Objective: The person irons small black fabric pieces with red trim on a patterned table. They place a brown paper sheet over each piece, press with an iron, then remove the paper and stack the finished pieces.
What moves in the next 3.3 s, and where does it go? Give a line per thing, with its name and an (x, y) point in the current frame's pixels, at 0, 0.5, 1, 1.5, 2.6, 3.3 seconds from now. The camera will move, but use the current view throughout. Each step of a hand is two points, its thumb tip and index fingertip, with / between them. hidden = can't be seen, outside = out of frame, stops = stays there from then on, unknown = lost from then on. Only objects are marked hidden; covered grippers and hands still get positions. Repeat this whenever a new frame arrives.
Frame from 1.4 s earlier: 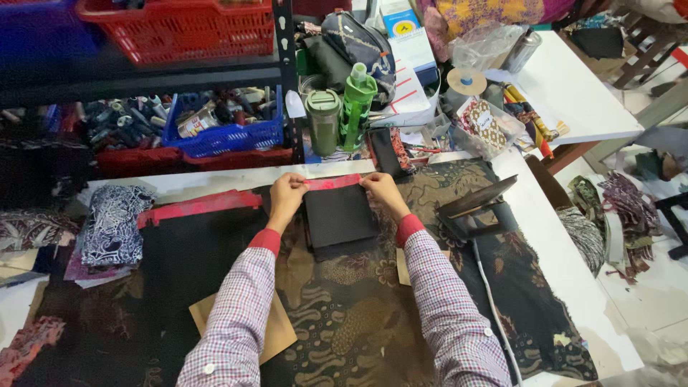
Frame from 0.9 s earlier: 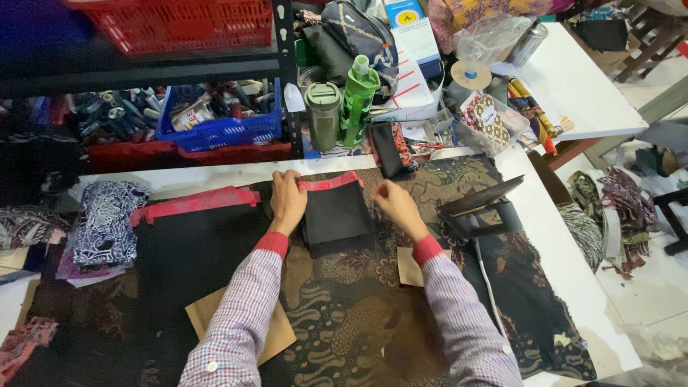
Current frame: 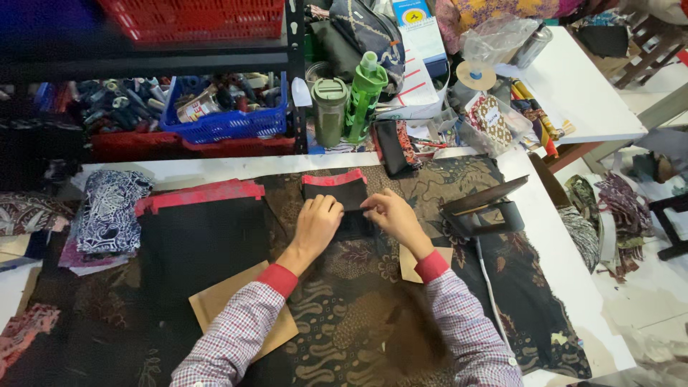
left hand: (338, 215)/(337, 211) (313, 232)/(316, 228) (319, 216)/(327, 209) (354, 224)/(335, 188) (225, 204)/(222, 197) (222, 203)/(221, 199)
right hand: (367, 213)/(365, 205) (374, 223)/(368, 218) (375, 198)/(375, 193) (360, 175)/(369, 176) (428, 286)/(434, 278) (273, 334)/(285, 283)

